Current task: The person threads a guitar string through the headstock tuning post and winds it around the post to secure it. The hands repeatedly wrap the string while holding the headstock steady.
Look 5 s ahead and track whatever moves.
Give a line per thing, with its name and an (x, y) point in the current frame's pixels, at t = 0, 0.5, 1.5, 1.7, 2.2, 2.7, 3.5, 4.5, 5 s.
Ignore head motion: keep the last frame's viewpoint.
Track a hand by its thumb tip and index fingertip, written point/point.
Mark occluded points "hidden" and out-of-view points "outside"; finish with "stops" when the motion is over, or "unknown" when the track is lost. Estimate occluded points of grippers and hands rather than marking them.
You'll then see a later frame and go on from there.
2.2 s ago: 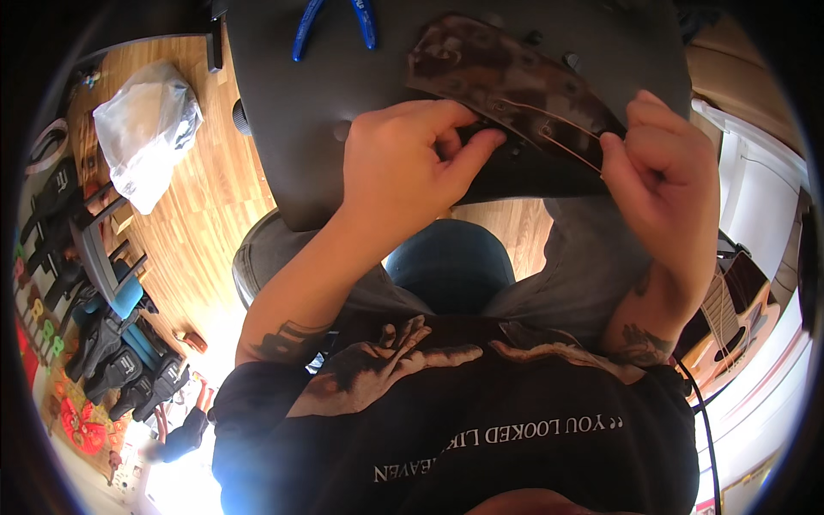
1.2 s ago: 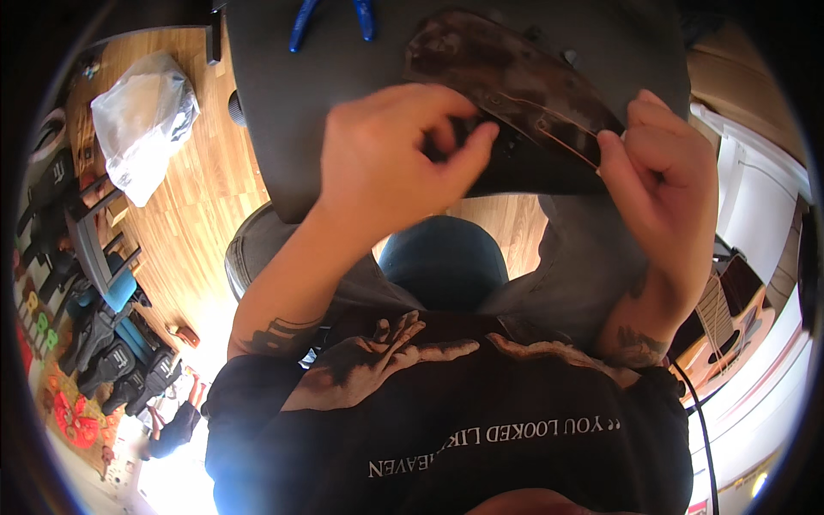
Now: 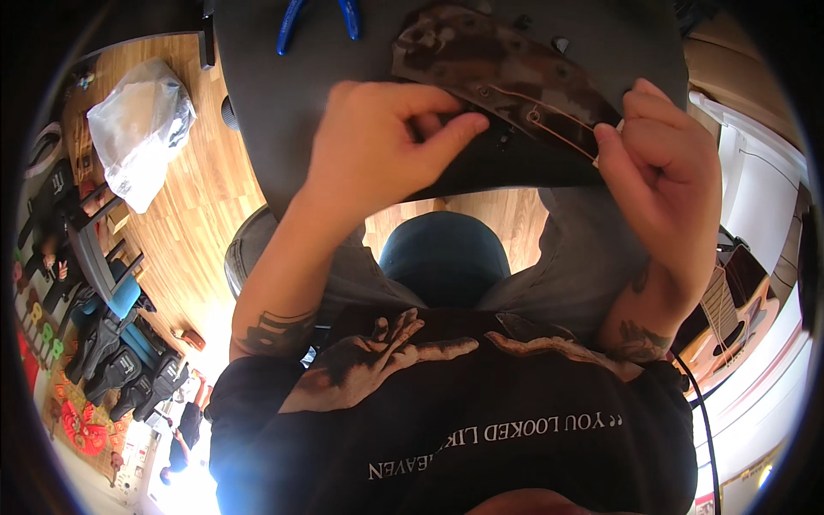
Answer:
bronze guitar string: (559, 111) (565, 109) (577, 107) (563, 104) (566, 107) stops
left hand: (471, 131)/(454, 114) (470, 128)/(453, 116) (489, 134)/(465, 127) (482, 129)/(457, 128) (481, 128)/(453, 132) (474, 118)/(455, 115) (472, 123)/(451, 124) (471, 126)/(450, 122) (476, 131)/(453, 120)
right hand: (606, 136)/(655, 169) (614, 128)/(663, 167) (618, 125)/(666, 167) (611, 122)/(663, 161) (610, 125)/(659, 163) (613, 125)/(658, 168) (612, 131)/(658, 172) (617, 119)/(661, 166) (616, 127)/(663, 169)

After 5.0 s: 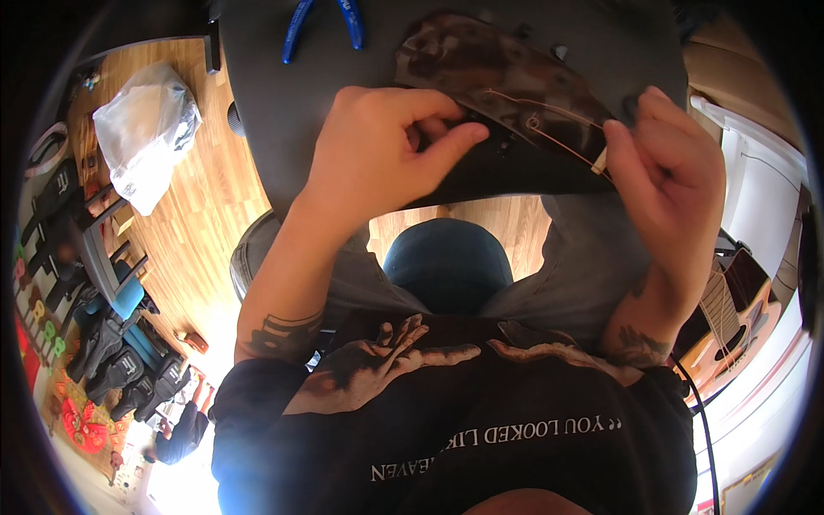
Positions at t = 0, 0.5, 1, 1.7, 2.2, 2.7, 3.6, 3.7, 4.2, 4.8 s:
black tuning peg: (461, 118) (476, 121) (471, 127) (479, 124) hidden hidden (476, 123) (475, 123) (472, 122) (467, 120)
left hand: (474, 137)/(451, 127) (474, 134)/(462, 113) (474, 129)/(462, 130) (478, 134)/(461, 126) (484, 138)/(465, 130) (486, 139)/(472, 134) (483, 129)/(472, 126) (490, 152)/(482, 149) (477, 140)/(458, 135) (478, 129)/(452, 122)

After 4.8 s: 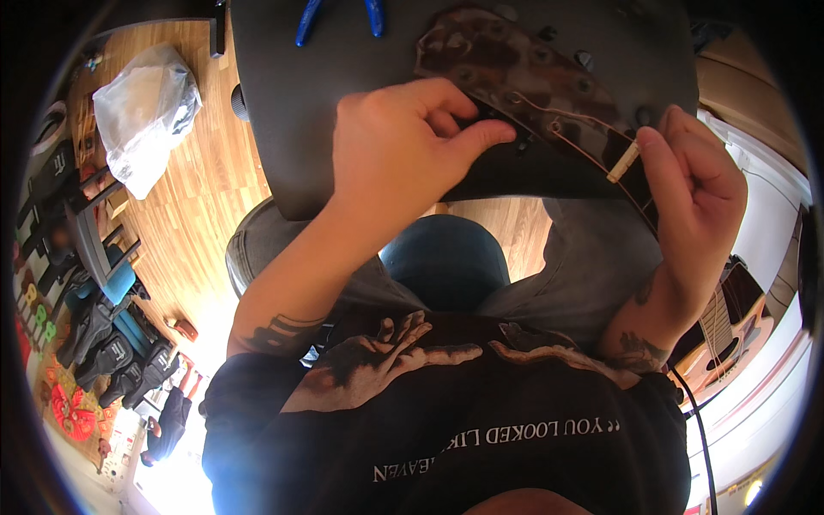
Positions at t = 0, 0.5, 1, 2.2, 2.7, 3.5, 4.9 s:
left hand: (491, 128)/(464, 119) (480, 131)/(467, 119) (502, 138)/(485, 128) (479, 127)/(462, 118) (481, 131)/(458, 117) (497, 137)/(471, 129) (493, 124)/(479, 115)

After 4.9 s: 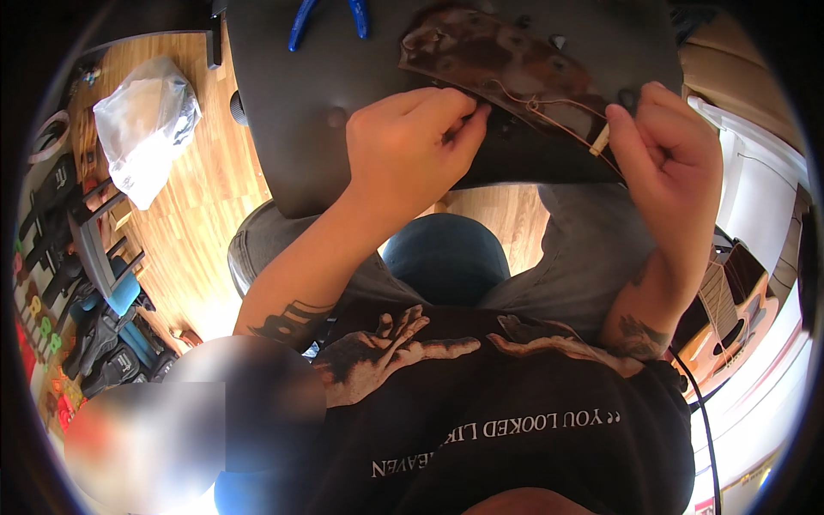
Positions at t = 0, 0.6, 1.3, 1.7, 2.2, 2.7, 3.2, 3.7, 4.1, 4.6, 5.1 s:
bronze guitar string: (575, 103) (574, 87) (581, 101) (582, 106) (579, 104) (569, 88) (558, 86) (603, 46) (598, 91) hidden hidden
left hand: (483, 114)/(468, 106) (468, 98)/(457, 85) (485, 125)/(476, 112) (480, 113)/(467, 111) (477, 110)/(462, 107) (486, 91)/(500, 72) (475, 80)/(498, 86) (494, 82)/(503, 47) (504, 138)/(497, 120) (516, 143)/(509, 135) (495, 119)/(516, 138)
right hand: (614, 111)/(662, 153) (618, 88)/(662, 137) (624, 101)/(670, 147) (626, 111)/(673, 155) (624, 108)/(667, 149) (606, 104)/(653, 149) (592, 111)/(636, 150) (607, 83)/(627, 100) (624, 97)/(619, 65) (588, 138)/(589, 115) (571, 133)/(578, 125)

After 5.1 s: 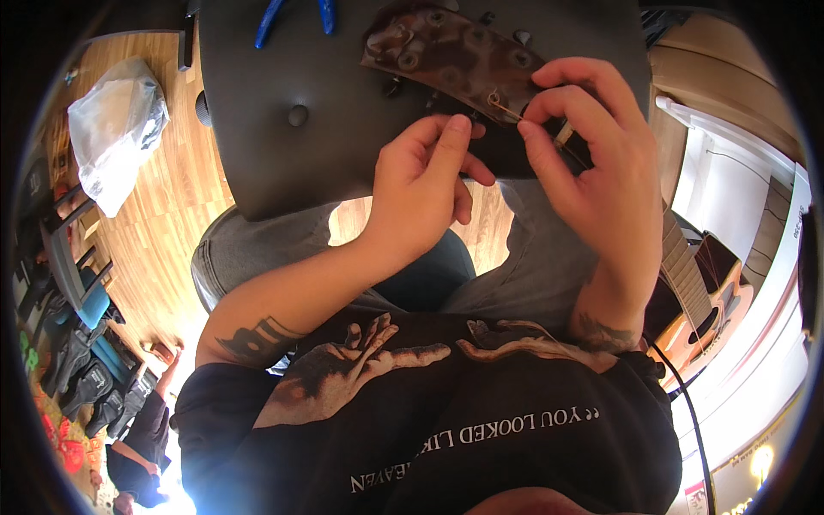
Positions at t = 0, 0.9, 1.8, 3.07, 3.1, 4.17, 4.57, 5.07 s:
left hand: (459, 115)/(480, 135) (485, 136)/(471, 121) (482, 146)/(472, 135) (475, 139)/(465, 142) (474, 136)/(462, 133) (478, 138)/(467, 127) (476, 150)/(470, 128) (461, 125)/(457, 122)

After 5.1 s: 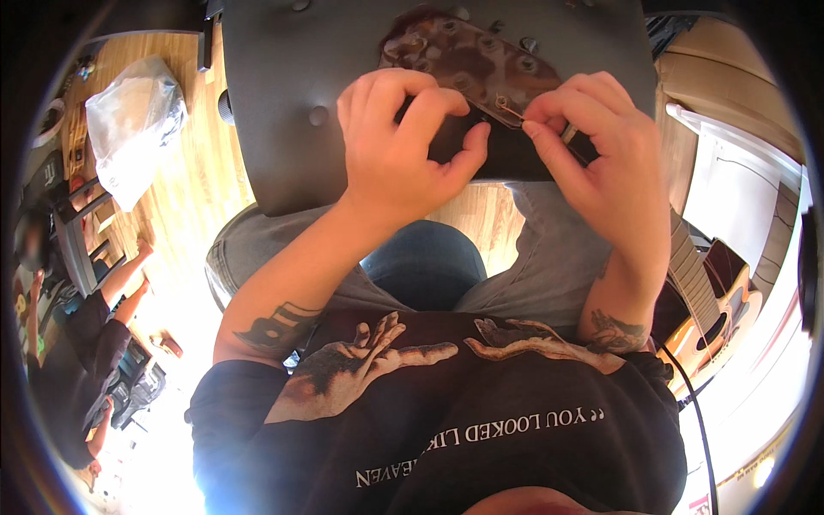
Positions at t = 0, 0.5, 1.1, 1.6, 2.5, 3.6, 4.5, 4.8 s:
black tuning peg: (471, 120) (474, 124) (475, 120) (481, 120) (488, 127) (493, 132) (481, 125) (477, 123)
left hand: (472, 128)/(468, 124) (468, 124)/(465, 129) (478, 129)/(469, 126) (486, 135)/(474, 132) (481, 138)/(474, 129) (480, 137)/(476, 132) (478, 140)/(486, 138) (474, 139)/(457, 136)

